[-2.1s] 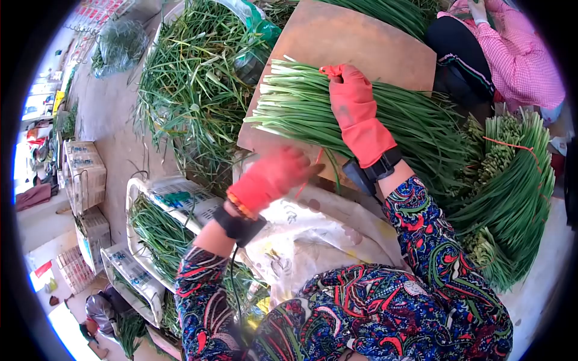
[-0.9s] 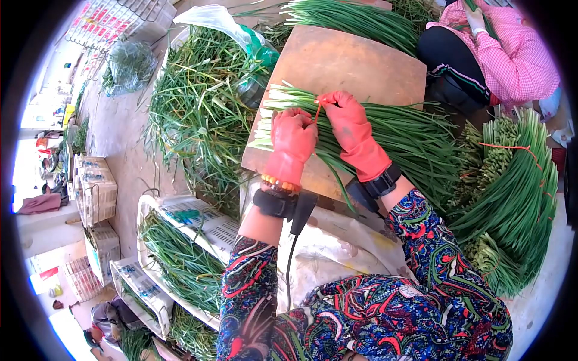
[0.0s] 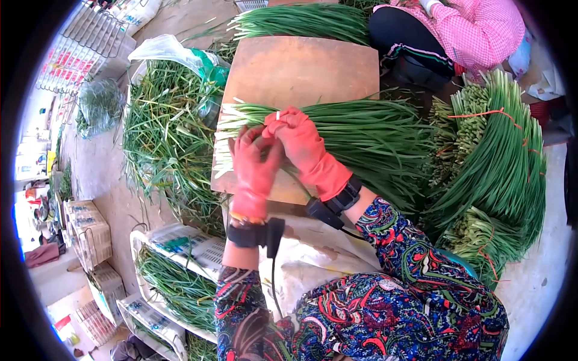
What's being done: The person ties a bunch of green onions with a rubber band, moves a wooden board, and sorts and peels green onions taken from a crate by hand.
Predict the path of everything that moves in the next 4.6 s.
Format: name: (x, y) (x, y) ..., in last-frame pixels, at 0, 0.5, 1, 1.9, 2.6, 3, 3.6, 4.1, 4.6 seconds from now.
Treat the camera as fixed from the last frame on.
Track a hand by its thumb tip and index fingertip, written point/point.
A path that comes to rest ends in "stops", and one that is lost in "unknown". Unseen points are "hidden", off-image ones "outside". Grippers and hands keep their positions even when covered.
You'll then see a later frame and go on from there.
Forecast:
large bunch of green onions: (325, 140) (316, 143) (331, 165) (203, 57) (269, 124) (261, 125) (259, 119) (266, 113) (284, 94)
orange rubber band: (268, 136) (272, 141) (281, 173) (221, 149) (266, 140) (257, 142) (262, 141) hidden hidden
left hand: (277, 146)/(271, 136) (266, 177)/(267, 168) (273, 147)/(265, 146) (156, 123)/(150, 95) (187, 171)/(197, 162) (265, 195)/(243, 165) (275, 164)/(230, 135) (278, 146)/(245, 131) (274, 148)/(245, 118)
right hand: (271, 129)/(269, 135) (270, 159)/(259, 179) (278, 204)/(269, 209) (255, 122)/(241, 111) (293, 153)/(293, 155) (279, 123)/(286, 138) (269, 116)/(272, 133) (225, 118)/(230, 136) (245, 141)/(238, 153)

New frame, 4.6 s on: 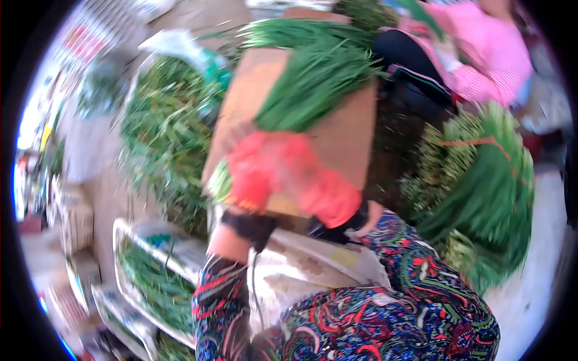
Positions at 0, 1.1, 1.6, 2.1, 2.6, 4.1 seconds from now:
large bunch of green onions: (294, 104) (322, 112) (364, 127) (549, 216) (477, 329) hidden
orange rubber band: hidden (282, 154) (334, 166) hidden (473, 332) hidden
left hand: (273, 156)/(250, 122) (270, 149)/(256, 110) (324, 212)/(310, 162) (264, 192)/(269, 112) (250, 96)/(261, 76) (213, 177)/(220, 170)
right hand: (252, 144)/(243, 155) (312, 173)/(307, 186) (350, 153)/(323, 142) unknown

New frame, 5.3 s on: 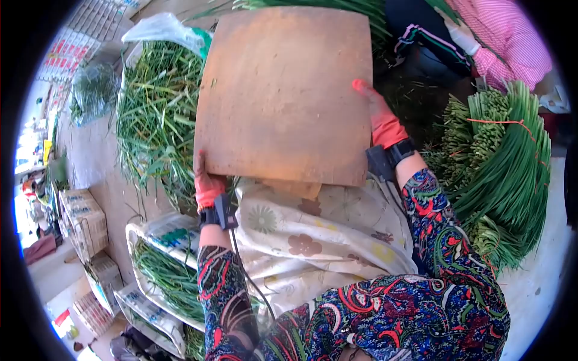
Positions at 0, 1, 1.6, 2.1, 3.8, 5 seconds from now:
wooden board: (284, 95) (283, 102) (283, 102) (283, 102) (283, 102) (278, 105)
left hand: (201, 152)/(210, 143) (282, 324)/(284, 324) (293, 282)/(295, 281) (294, 282)/(295, 282) (203, 313)/(199, 305) (235, 175)/(234, 170)

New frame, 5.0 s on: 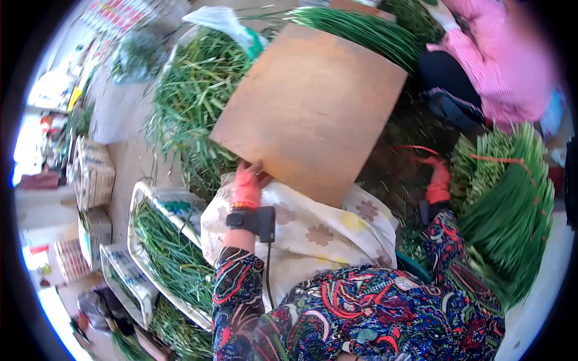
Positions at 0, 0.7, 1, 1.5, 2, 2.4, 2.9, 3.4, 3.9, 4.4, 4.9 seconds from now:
wooden board: (312, 110) (301, 100) stops
orange rubber band: (418, 149) (302, 59) (306, 97) stops
handful of green onions: hidden hidden hidden hidden hidden (161, 226) (154, 220) (161, 220) (172, 209) (158, 215) (78, 290)
left hand: (259, 159)/(258, 155) (175, 254)/(175, 243) (172, 283)/(171, 272) (188, 300)/(188, 292) (159, 251)/(155, 247) (172, 219)/(151, 220) (162, 227)/(143, 227) (168, 227)/(148, 223) (158, 206)/(161, 210) (167, 225)/(149, 219) (116, 286)/(96, 278)
right hand: (429, 162)/(427, 159) (253, 137)/(236, 118) (173, 346)/(142, 319) outside/(147, 346) (167, 228)/(165, 220) (164, 205)/(166, 203) (167, 199)/(170, 200) (148, 190)/(146, 204) (161, 182)/(161, 196) (152, 199)/(150, 207) (93, 304)/(79, 284)

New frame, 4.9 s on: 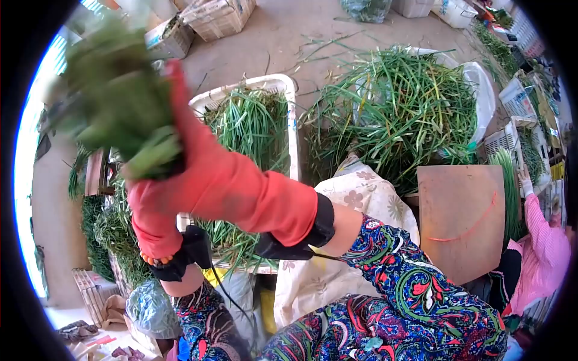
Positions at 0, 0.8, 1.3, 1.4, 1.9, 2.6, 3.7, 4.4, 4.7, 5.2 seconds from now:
handful of green onions: (126, 104) (271, 230) (317, 195) (319, 188) (327, 176) (326, 177) (301, 248) stops
left hand: (215, 180)/(176, 119) (278, 246)/(254, 202) (338, 161)/(318, 149) (338, 157)/(320, 151) (346, 162)/(327, 157) (339, 232)/(320, 191) (295, 296)/(291, 284) (289, 302)/(288, 289) (296, 296)/(291, 286) (295, 298)/(291, 287)
right hand: (148, 183)/(151, 100) (280, 191)/(261, 189) (333, 146)/(324, 150) (334, 145)/(322, 151) (329, 148)/(320, 152) (327, 187)/(311, 173) (331, 212)/(330, 211) (404, 132)/(404, 128) (353, 197)/(358, 187) (367, 158)/(369, 155)

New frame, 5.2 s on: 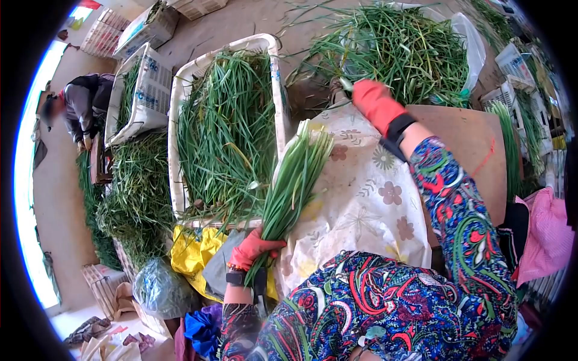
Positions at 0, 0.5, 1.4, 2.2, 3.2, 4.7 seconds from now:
right hand: (352, 95)/(355, 94) (318, 135)/(318, 131) (342, 68)/(326, 74) (401, 23)/(392, 20) (340, 181)/(336, 156) (339, 172)/(337, 169)

